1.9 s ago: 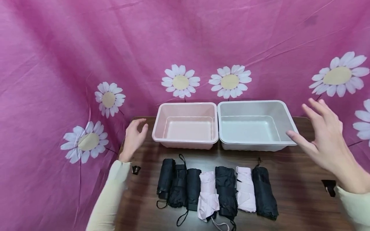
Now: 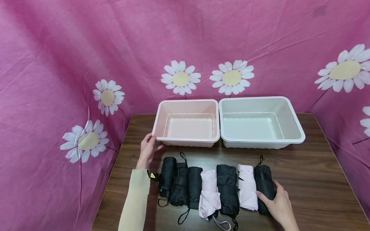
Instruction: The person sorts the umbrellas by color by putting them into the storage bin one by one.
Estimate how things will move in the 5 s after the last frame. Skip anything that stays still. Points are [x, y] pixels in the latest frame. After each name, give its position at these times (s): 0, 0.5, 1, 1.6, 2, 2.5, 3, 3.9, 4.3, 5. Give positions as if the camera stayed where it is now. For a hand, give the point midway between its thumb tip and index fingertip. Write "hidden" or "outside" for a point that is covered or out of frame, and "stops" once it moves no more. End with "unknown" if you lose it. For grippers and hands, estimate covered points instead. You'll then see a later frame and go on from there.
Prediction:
black folded umbrella: [265, 189] [266, 189] [267, 190] [269, 189] [272, 183] [275, 176] [272, 166] [258, 128] [249, 121] [242, 119]
right hand: [273, 188] [275, 188] [275, 188] [279, 187] [283, 182] [284, 176] [281, 165] [266, 128] [258, 121] [251, 117]

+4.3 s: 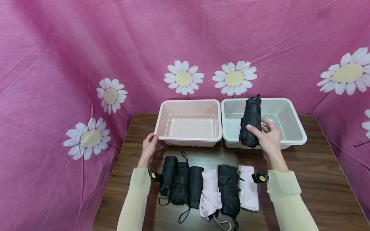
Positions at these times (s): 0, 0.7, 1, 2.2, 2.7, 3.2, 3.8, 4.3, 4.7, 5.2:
black folded umbrella: [251, 122] [244, 119] [242, 118] [241, 127] stops
right hand: [260, 122] [253, 117] [253, 116] [261, 121] [274, 133] [266, 172] [256, 189] [255, 190] [255, 191] [253, 195]

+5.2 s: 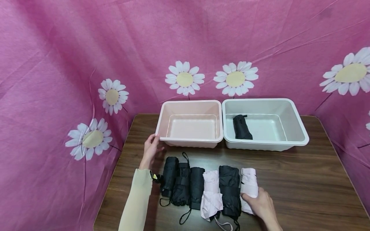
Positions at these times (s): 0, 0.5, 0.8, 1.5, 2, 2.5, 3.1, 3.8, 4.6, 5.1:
pale pink folded umbrella: [249, 190] [249, 190] [250, 190] [252, 190] [249, 186] [247, 182] [243, 174] [235, 160] [227, 138] [224, 129]
right hand: [254, 196] [254, 196] [256, 195] [256, 193] [253, 190] [251, 187] [250, 178] [243, 165] [233, 143] [230, 133]

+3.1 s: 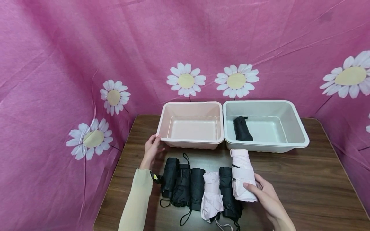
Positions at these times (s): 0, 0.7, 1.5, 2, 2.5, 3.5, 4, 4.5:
pale pink folded umbrella: [243, 175] [236, 161] [228, 139] [225, 131] [220, 124] [213, 121] [212, 121] [206, 130]
right hand: [250, 180] [243, 166] [234, 144] [230, 134] [226, 128] [220, 123] [221, 123] [229, 126]

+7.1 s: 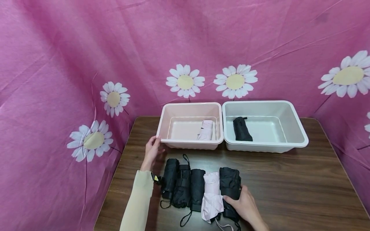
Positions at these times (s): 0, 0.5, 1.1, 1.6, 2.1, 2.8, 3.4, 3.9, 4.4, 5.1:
bulky black folded umbrella: [231, 193] [231, 193] [231, 193] [232, 192] [234, 192] [236, 188] [239, 176] [249, 166] [256, 154] [262, 136]
right hand: [238, 193] [236, 195] [235, 196] [238, 195] [239, 195] [240, 191] [244, 180] [254, 171] [262, 161] [269, 143]

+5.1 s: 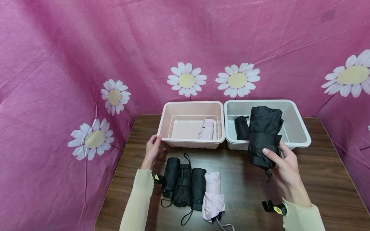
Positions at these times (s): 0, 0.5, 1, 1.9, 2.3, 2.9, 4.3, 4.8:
bulky black folded umbrella: [265, 137] [266, 131] [267, 125] [254, 122] [249, 122] [246, 122] [234, 127] [234, 127]

